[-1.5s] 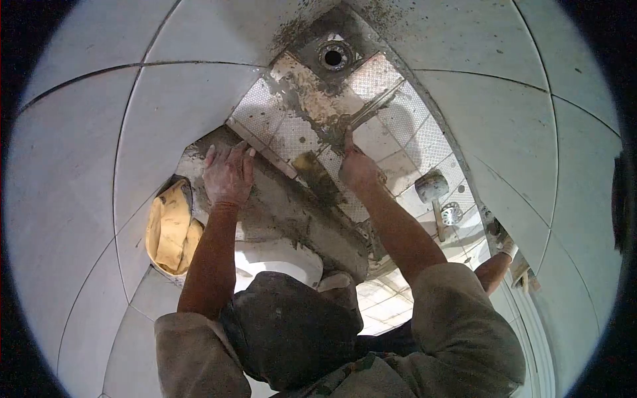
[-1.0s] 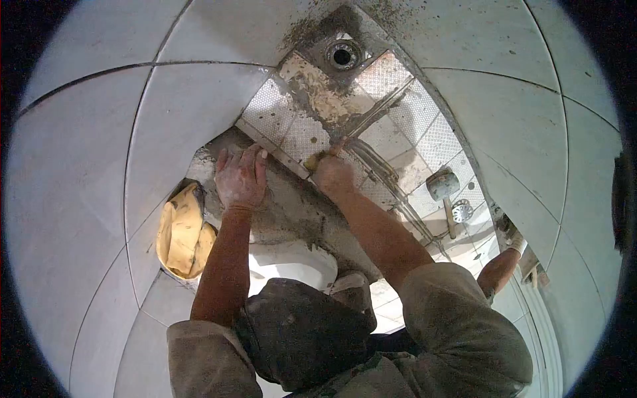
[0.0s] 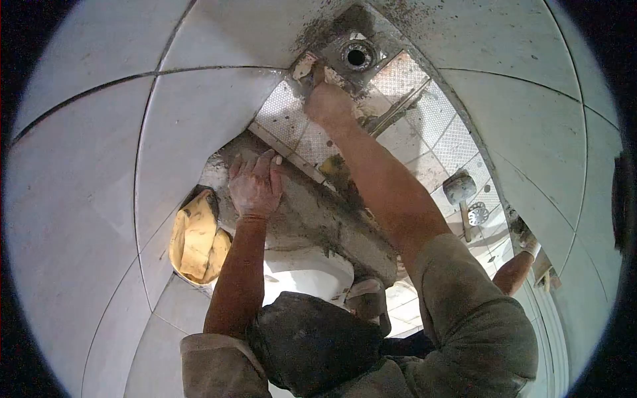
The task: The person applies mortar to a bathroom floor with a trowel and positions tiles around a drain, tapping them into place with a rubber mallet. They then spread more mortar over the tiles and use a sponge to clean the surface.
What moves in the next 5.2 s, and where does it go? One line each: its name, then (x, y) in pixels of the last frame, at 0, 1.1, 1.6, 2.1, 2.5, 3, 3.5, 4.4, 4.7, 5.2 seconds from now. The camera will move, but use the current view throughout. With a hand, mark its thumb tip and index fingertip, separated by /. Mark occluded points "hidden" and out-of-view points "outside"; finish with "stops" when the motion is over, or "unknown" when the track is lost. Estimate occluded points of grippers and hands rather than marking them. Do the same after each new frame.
left hand: (276, 163)/(270, 150) (275, 162)/(269, 155) (276, 162)/(268, 154) (276, 161)/(269, 154) (275, 161)/(269, 154) (276, 163)/(270, 156) (275, 162)/(270, 155) (274, 161)/(267, 155) (279, 159)/(264, 150) (344, 159)/(333, 144)
right hand: (313, 101)/(321, 76) (381, 169)/(364, 155) (353, 143)/(340, 126) (345, 82)/(337, 64) (375, 171)/(365, 146) (406, 111)/(408, 93) (368, 166)/(363, 143) (387, 175)/(389, 149) (455, 197)/(472, 184) (448, 182)/(478, 185)

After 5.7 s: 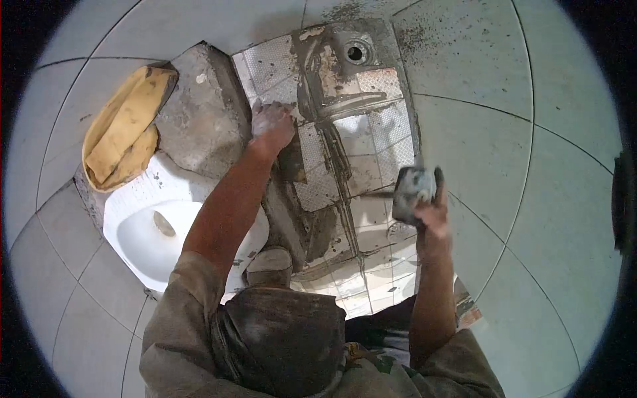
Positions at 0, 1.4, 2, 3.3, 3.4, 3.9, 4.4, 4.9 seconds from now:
rubber mallet with wooden handle: (407, 195) (340, 121) (336, 119) (427, 223) (429, 225) (407, 226) (377, 233) (375, 235)
left hand: (286, 117)/(287, 110) (296, 130)/(296, 116) (297, 128)/(295, 117) (319, 138)/(324, 118) (319, 138)/(323, 118) (321, 134)/(320, 115) (315, 97)/(312, 72) (310, 65)/(302, 41)
right hand: (420, 202)/(433, 173) (345, 112)/(375, 89) (330, 111)/(362, 88) (427, 220)/(438, 194) (427, 221)/(439, 197) (406, 215)/(412, 200) (374, 222)/(386, 215) (371, 227)/(386, 217)

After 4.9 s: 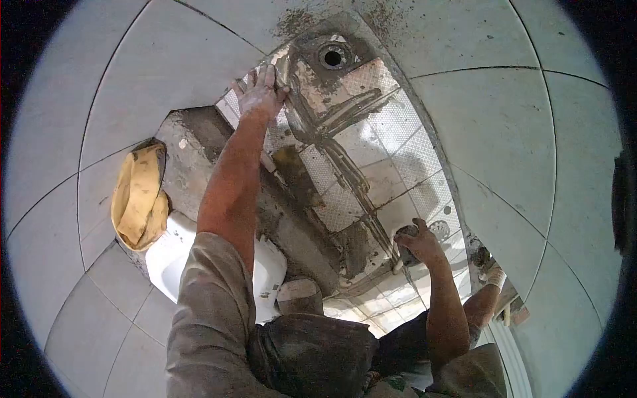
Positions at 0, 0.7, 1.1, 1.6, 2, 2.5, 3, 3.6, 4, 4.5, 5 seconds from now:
rubber mallet with wooden handle: (405, 246) (402, 221) (387, 217) stops
left hand: (286, 89)/(271, 68) (239, 129)/(227, 110) (231, 124)/(224, 112) (226, 122)/(223, 113) (226, 126)/(221, 121) (223, 124)/(225, 117) (223, 123)/(220, 121) stops
right hand: (398, 239)/(416, 222) (398, 210)/(413, 205) (406, 193)/(416, 195) (378, 83)/(386, 85) (371, 83)/(387, 85) (372, 78)/(390, 78) (364, 70)/(372, 54) (364, 73)/(370, 66) (371, 79)/(363, 65) (373, 71)/(379, 72) (366, 75)/(382, 74)

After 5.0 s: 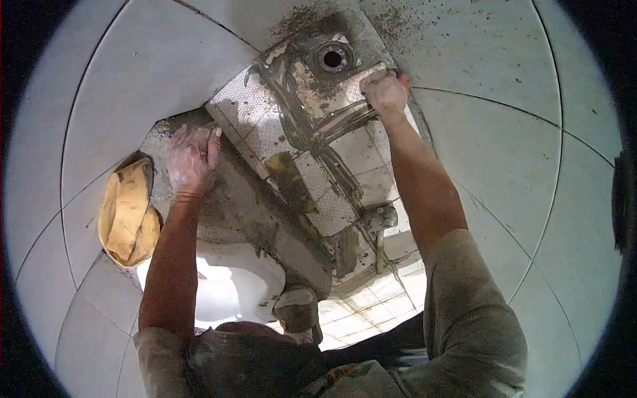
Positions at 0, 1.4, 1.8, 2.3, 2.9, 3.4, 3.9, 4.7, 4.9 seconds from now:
left hand: (217, 133)/(211, 129) (216, 132)/(208, 129) (216, 133)/(210, 128) (216, 135)/(210, 132) (220, 135)/(212, 127) (219, 140)/(216, 125) (228, 143)/(223, 124) (223, 153)/(219, 140) (223, 153)/(220, 140)
right hand: (367, 80)/(382, 79) (391, 81)/(395, 83) (393, 83)/(396, 85) (393, 84)/(398, 87) (448, 118)/(447, 102) (555, 274)/(549, 260) (559, 277)/(552, 265) (548, 259)/(547, 238) (551, 255)/(553, 231)

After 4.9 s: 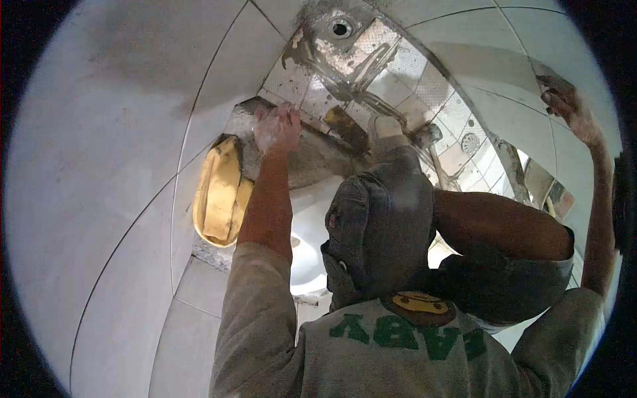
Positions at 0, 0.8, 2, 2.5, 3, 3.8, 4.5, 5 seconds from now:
left hand: (295, 112)/(287, 107) (296, 112)/(286, 111) (294, 124)/(284, 121) (298, 117)/(284, 112) stops
right hand: (547, 95)/(543, 81) (380, 158)/(381, 141) (351, 189)/(355, 174) (425, 81)/(421, 65) (337, 59)/(341, 40) (344, 59)/(342, 46) (341, 61)/(344, 47) (339, 58)/(342, 52)

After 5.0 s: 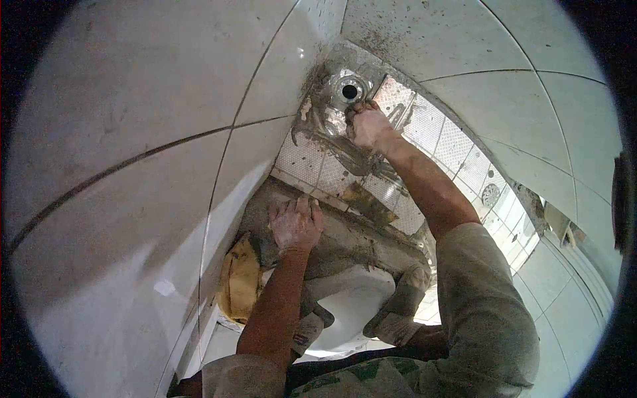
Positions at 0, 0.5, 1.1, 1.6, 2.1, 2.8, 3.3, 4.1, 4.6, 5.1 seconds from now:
right hand: (352, 130)/(355, 120) (363, 136)/(367, 135) (397, 86)/(401, 77) (379, 92)/(396, 81) (404, 91)/(407, 85) (382, 91)/(391, 83) (390, 89)/(394, 89) (393, 93)/(400, 91) (372, 102)/(374, 97) (361, 114)/(364, 109)

